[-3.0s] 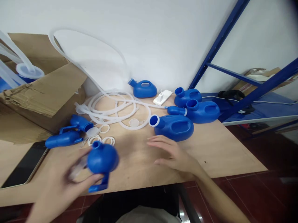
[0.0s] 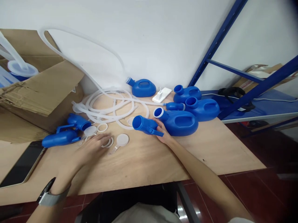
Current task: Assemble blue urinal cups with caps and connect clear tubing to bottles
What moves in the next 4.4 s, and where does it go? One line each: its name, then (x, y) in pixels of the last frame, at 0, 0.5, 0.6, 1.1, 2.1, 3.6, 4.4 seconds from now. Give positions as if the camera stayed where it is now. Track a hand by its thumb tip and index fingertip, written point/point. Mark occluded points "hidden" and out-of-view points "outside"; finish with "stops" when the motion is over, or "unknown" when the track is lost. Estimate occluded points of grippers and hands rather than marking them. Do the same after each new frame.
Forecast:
blue urinal cup with handle and spout: (146, 125) (144, 127) (144, 127) (143, 130) (145, 133) (145, 127) (145, 131)
translucent cap with strap: (122, 140) (122, 140) (122, 140) (122, 140) hidden (124, 140) (133, 129)
white plastic ring: (108, 141) (123, 128) (126, 127) (134, 127) (135, 131) (135, 122) (136, 127)
left hand: (108, 145)/(112, 138) (124, 132)/(126, 118) (128, 131)/(129, 116) (134, 131)/(134, 123) (131, 114)/(144, 123) (126, 138)/(127, 133) (132, 120)/(135, 124)
right hand: (157, 127)/(148, 119) (153, 127)/(148, 121) (152, 126)/(148, 121) (150, 128)/(147, 122) (147, 134)/(143, 126) (149, 125)/(145, 122) (149, 124)/(143, 126)

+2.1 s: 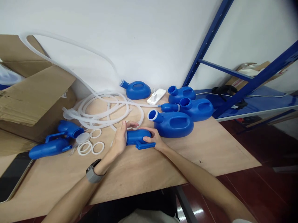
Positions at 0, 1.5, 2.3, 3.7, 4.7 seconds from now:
blue urinal cup with handle and spout: (139, 138) (139, 131) (139, 135) (139, 137) (146, 134)
translucent cap with strap: hidden (118, 146) (127, 134) (127, 131) (136, 123)
white plastic ring: (126, 137) (127, 128) (128, 132) (130, 132) (137, 124)
left hand: (123, 119)/(138, 127) (120, 144)/(122, 138) (124, 125)/(128, 129) (132, 116)/(135, 122) (138, 118)/(132, 116)
right hand: (141, 139)/(137, 130) (143, 129)/(140, 126) (143, 128)/(137, 130) (139, 145)/(136, 129) (149, 129)/(140, 122)

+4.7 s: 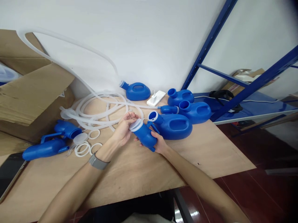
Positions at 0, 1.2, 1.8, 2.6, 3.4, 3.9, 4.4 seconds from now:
blue urinal cup with handle and spout: (146, 136) (127, 145) (136, 142) (135, 143) (134, 143) (133, 146) (133, 149)
translucent cap with strap: (136, 125) (125, 131) (136, 126) (135, 128) (135, 128) (133, 131) (133, 135)
white plastic ring: (137, 126) (126, 133) (136, 127) (135, 130) (135, 129) (133, 134) (133, 138)
left hand: (139, 120)/(133, 117) (134, 141)/(124, 126) (138, 164)/(115, 123) (137, 159)/(129, 125) (142, 157)/(128, 124) (140, 158)/(128, 126) (140, 162)/(131, 133)
right hand: (150, 131)/(139, 124) (137, 158)/(137, 125) (138, 155)/(141, 124) (137, 161)/(140, 124) (140, 158)/(139, 124) (137, 165)/(136, 128) (133, 168)/(136, 131)

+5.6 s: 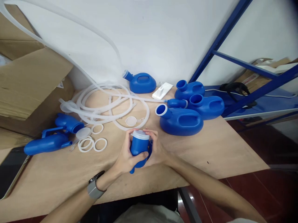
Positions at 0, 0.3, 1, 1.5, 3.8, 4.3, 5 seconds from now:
blue urinal cup with handle and spout: (140, 149) (139, 146) (138, 145) (132, 141) (126, 134) (127, 134) (129, 135)
translucent cap with strap: (141, 134) (140, 130) (137, 130) (133, 125) (122, 127) (123, 126) (127, 128)
white plastic ring: (141, 138) (140, 133) (137, 132) (132, 127) (122, 129) (124, 128) (127, 130)
left hand: (147, 152)/(138, 132) (146, 147)/(134, 127) (145, 144)/(132, 128) (135, 137)/(126, 122) (133, 135)/(119, 121) unknown
right hand: (136, 164)/(146, 132) (137, 162)/(146, 127) (135, 161)/(144, 127) (148, 131)/(142, 128) (136, 142)/(137, 148) (133, 144)/(138, 148) (137, 143)/(134, 150)

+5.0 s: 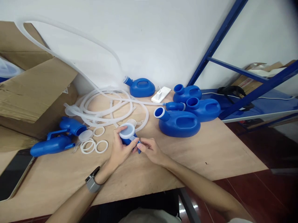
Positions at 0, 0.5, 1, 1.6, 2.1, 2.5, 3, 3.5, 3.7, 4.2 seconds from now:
blue urinal cup with handle and spout: (129, 137) (129, 137) (132, 137) (129, 131) (133, 130) (135, 137) (106, 120) (97, 121) (93, 121) (99, 123)
translucent cap with strap: (127, 130) (126, 131) (127, 128) (114, 128) (117, 130) (125, 150) (101, 135) (91, 137) (88, 137) (93, 138)
white plastic ring: (127, 132) (126, 133) (128, 130) (116, 129) (118, 130) (126, 149) (101, 134) (91, 136) (88, 135) (93, 137)
clear corrugated tube: (100, 119) (100, 119) (100, 119) (100, 119) (100, 119) (100, 119) (100, 119) (100, 119) (100, 119) (113, 121)
left hand: (136, 138)/(124, 129) (135, 137)/(123, 130) (136, 140)/(125, 129) (125, 126)/(116, 129) (127, 128)/(119, 122) (131, 137)/(131, 130) (105, 122)/(105, 120) (93, 121)/(94, 120) (87, 120)/(90, 120) (94, 122)/(96, 121)
right hand: (136, 144)/(134, 151) (137, 144)/(135, 152) (143, 131)/(143, 144) (137, 138)/(138, 124) (139, 136)/(140, 123) (144, 132)/(139, 125) (144, 132)/(140, 124) (138, 134)/(136, 130) (131, 129)/(125, 127) (121, 124)/(122, 120)

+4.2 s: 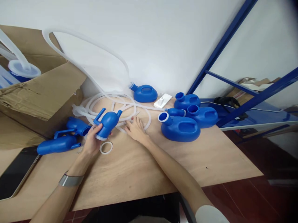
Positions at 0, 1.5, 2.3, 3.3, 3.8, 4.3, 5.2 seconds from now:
blue urinal cup with handle and spout: (108, 124) (99, 122) (117, 130) (130, 148) (129, 147) (125, 143) (125, 142)
translucent cap with strap: (101, 138) (96, 138) (107, 142) (114, 149) (114, 147) (110, 146) (111, 149)
clear corrugated tube: (120, 123) (118, 129) (109, 121) (122, 122) (141, 95) (144, 93) (137, 92)
left hand: (104, 123)/(104, 122) (97, 125)/(93, 123) (112, 131)/(110, 126) (122, 144)/(119, 142) (121, 141)/(121, 142) (115, 140)/(116, 141) (119, 144)/(115, 142)
right hand: (126, 127)/(126, 123) (137, 133)/(134, 127) (132, 137)/(127, 133) (140, 127)/(140, 135) (152, 120)/(153, 127) (157, 118)/(153, 125) (143, 126)/(143, 128)

